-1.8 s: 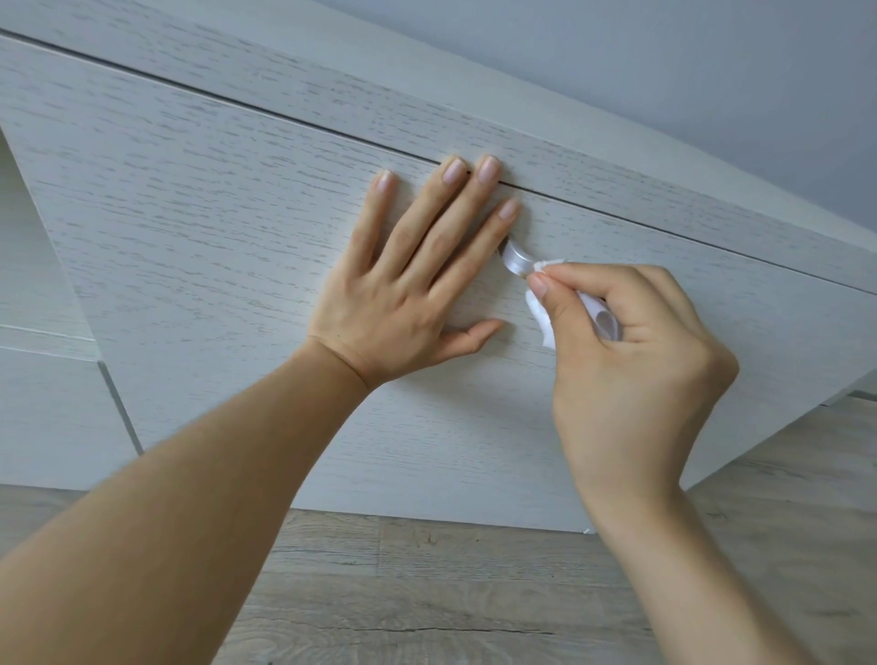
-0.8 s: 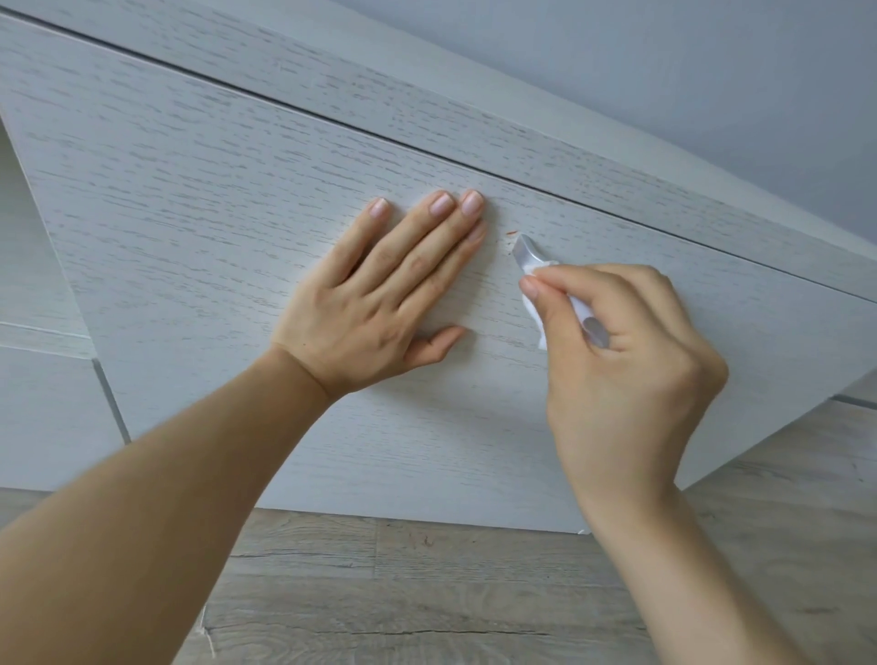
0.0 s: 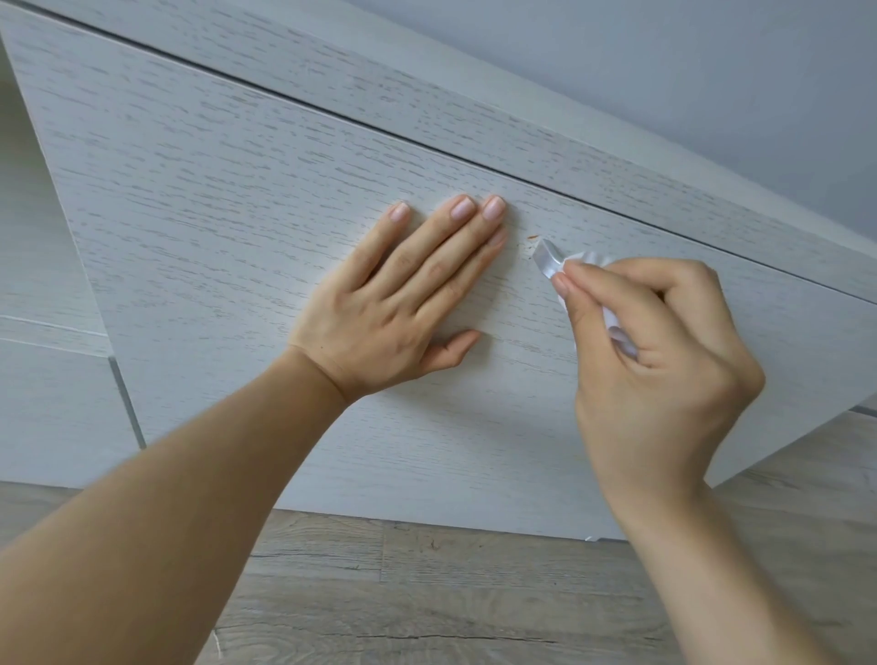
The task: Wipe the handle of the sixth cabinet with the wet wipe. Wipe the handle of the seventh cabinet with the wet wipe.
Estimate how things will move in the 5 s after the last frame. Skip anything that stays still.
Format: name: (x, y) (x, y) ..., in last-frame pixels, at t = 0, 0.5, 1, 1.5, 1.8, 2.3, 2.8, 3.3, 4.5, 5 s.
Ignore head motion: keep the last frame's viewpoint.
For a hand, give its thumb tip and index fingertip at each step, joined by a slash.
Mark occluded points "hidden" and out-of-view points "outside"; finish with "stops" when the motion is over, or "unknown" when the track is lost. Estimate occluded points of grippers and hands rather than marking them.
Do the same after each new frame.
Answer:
white wet wipe: (606, 310) (582, 292) (556, 311) (622, 329) (685, 345) (672, 350) (675, 329) (646, 217) hidden outside
left hand: (475, 307)/(482, 206) (478, 309)/(485, 206) (476, 306)/(485, 206) (475, 308)/(484, 207) (474, 306)/(483, 207) (470, 307)/(478, 207) (447, 301)/(473, 210) (309, 271)/(362, 228) unknown
right hand: (582, 266)/(576, 265) (560, 240)/(548, 252) (555, 256)/(541, 258) (606, 272)/(600, 258) (641, 296)/(673, 269) (686, 315)/(725, 282) (640, 293)/(636, 280) (594, 204)/(580, 191) unknown

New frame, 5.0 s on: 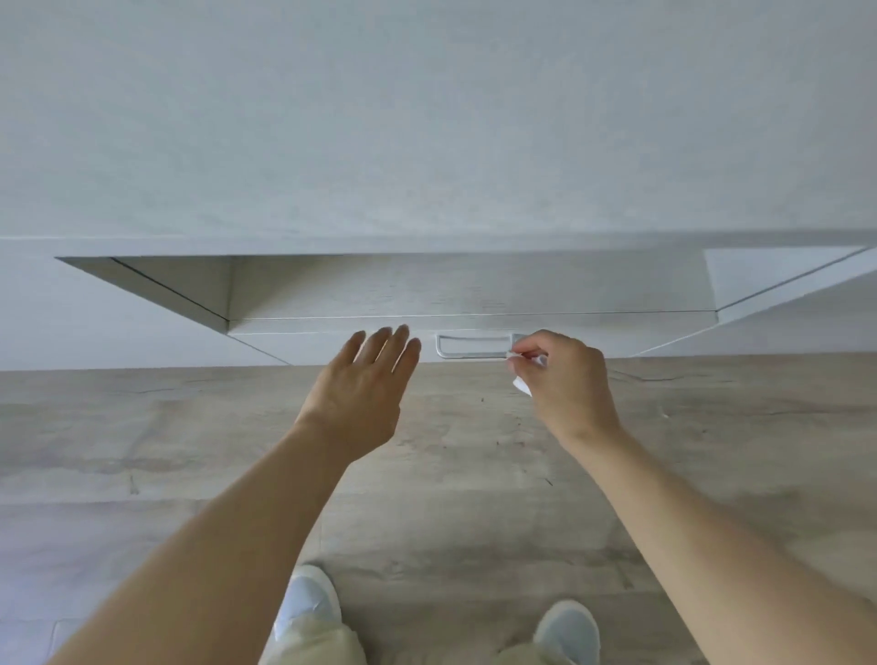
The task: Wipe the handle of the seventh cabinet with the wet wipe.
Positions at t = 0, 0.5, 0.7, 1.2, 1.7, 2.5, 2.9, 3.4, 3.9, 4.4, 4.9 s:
white wet wipe: (528, 373) (539, 351) (548, 356) (518, 363) (521, 367) (517, 366) (517, 365) (530, 384) (536, 366) (528, 374) (517, 372)
left hand: (397, 384)/(420, 325) (422, 341)/(420, 315) (425, 332)/(415, 314) (440, 333)/(413, 313) (444, 336)/(413, 307) (444, 339)/(410, 306) (445, 341)/(410, 308) (447, 342)/(412, 307) (443, 338)/(409, 306) stops
right hand: (515, 355)/(508, 356) (527, 337)/(526, 330) (539, 340)/(538, 335) (518, 349)/(517, 330) (518, 353)/(520, 348) (519, 349)/(515, 340) (517, 343)/(511, 337) (517, 367)/(517, 362) (524, 349)/(522, 350) (518, 353)/(516, 352) (511, 352)/(509, 351)

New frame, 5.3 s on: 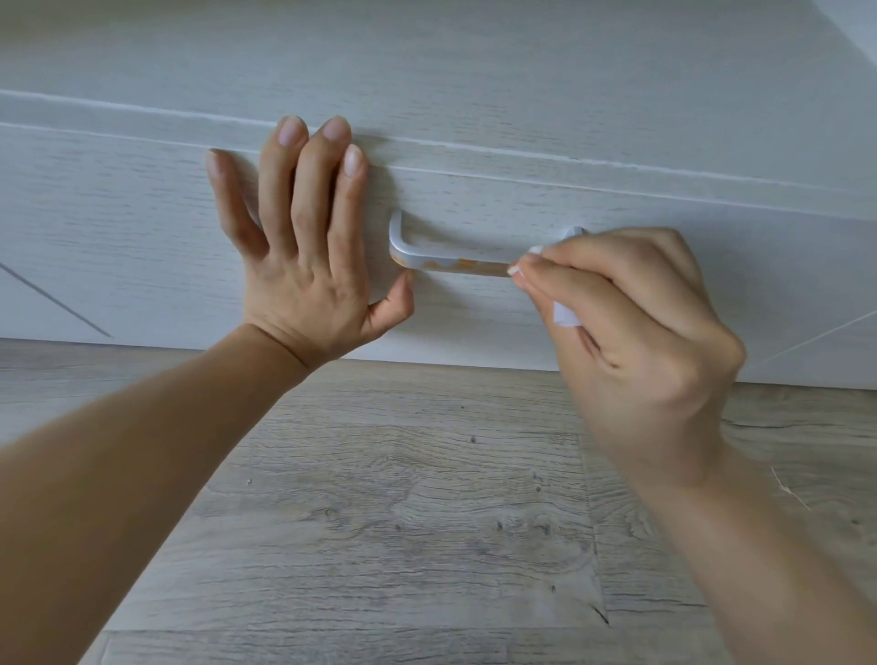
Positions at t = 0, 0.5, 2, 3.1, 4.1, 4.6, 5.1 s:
white wet wipe: (562, 308) (578, 323) (554, 314) (541, 319) (499, 308) (476, 306) (495, 323)
right hand: (557, 260)/(548, 261) (571, 275)/(582, 253) (529, 266)/(526, 261) (524, 268)/(527, 247) (494, 257)/(487, 260) (474, 260)/(462, 253) (486, 270)/(492, 249)

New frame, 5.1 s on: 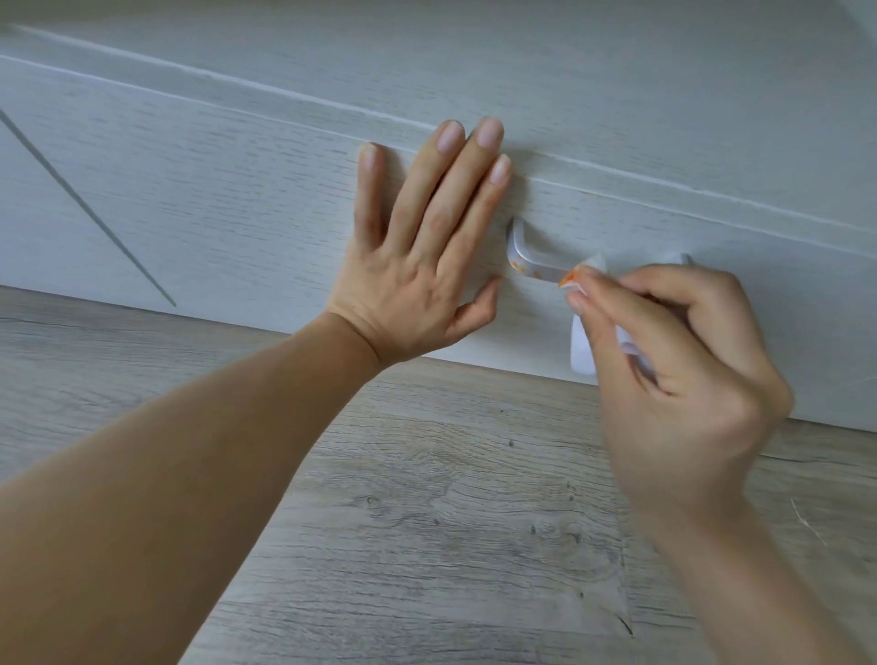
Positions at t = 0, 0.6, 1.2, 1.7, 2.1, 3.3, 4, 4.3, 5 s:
white wet wipe: (600, 337) (549, 312) (583, 332) (531, 304) (541, 311) (537, 295) (627, 323) (670, 330) (744, 175)
left hand: (491, 253)/(483, 142) (477, 271)/(475, 178) (476, 272)/(478, 182) (476, 273)/(482, 185) (475, 274)/(482, 188) (473, 271)/(483, 183) (470, 270)/(477, 183) (460, 268)/(474, 177) (476, 237)/(496, 141)
right hand: (597, 286)/(607, 266) (558, 258)/(551, 262) (579, 283)/(582, 270) (539, 244)/(530, 248) (541, 251)/(530, 258) (525, 241)/(524, 231) (620, 269)/(620, 271) (683, 277)/(674, 275) (736, 119)/(724, 114)

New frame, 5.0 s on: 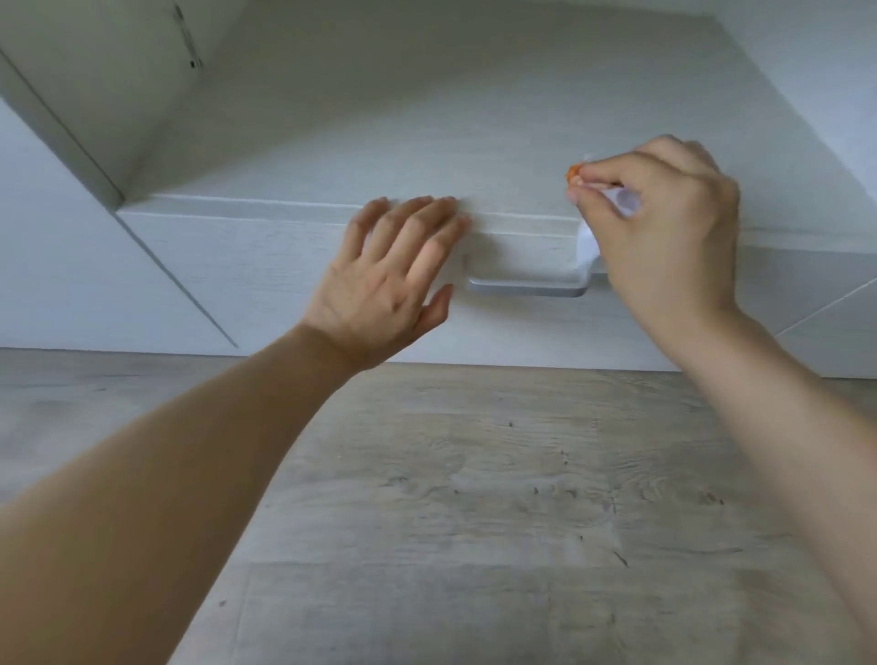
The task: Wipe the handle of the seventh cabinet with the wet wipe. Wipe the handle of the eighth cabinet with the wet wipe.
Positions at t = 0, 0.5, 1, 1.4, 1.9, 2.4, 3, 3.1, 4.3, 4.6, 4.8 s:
white wet wipe: (600, 213) hidden hidden hidden hidden outside outside outside outside outside outside
left hand: (442, 273)/(445, 210) outside unknown

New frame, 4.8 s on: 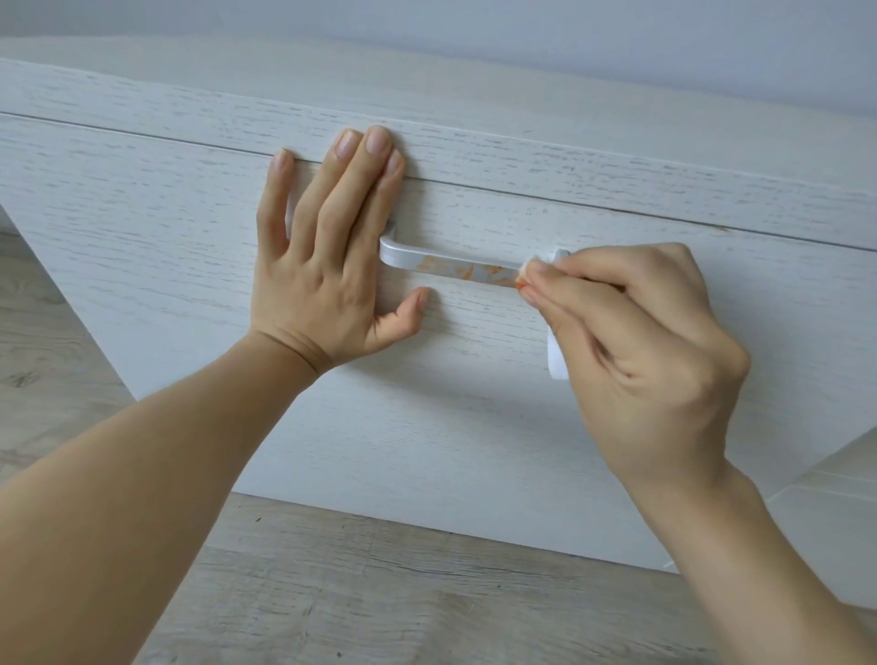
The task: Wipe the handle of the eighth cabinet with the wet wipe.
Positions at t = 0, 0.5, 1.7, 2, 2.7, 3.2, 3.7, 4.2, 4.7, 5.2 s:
white wet wipe: (555, 343) (557, 350) (541, 345) (521, 350) (516, 347) (488, 348) (489, 341) (465, 335) (462, 329) (411, 338)
left hand: (428, 267)/(382, 144) (427, 265)/(383, 138) (428, 268)/(389, 143) (426, 267)/(389, 143) (429, 268)/(391, 144) (429, 269)/(390, 145) (403, 284)/(374, 173) (402, 285)/(377, 176) (404, 287)/(373, 178) (399, 282)/(354, 169)
right hand: (556, 273)/(553, 265) (556, 273)/(551, 263) (536, 264)/(532, 255) (518, 261)/(513, 259) (508, 257)/(503, 255) (486, 252)/(481, 255) (479, 251)/(476, 251) (458, 247)/(451, 250) (456, 241)/(457, 241) (408, 233)/(405, 251)

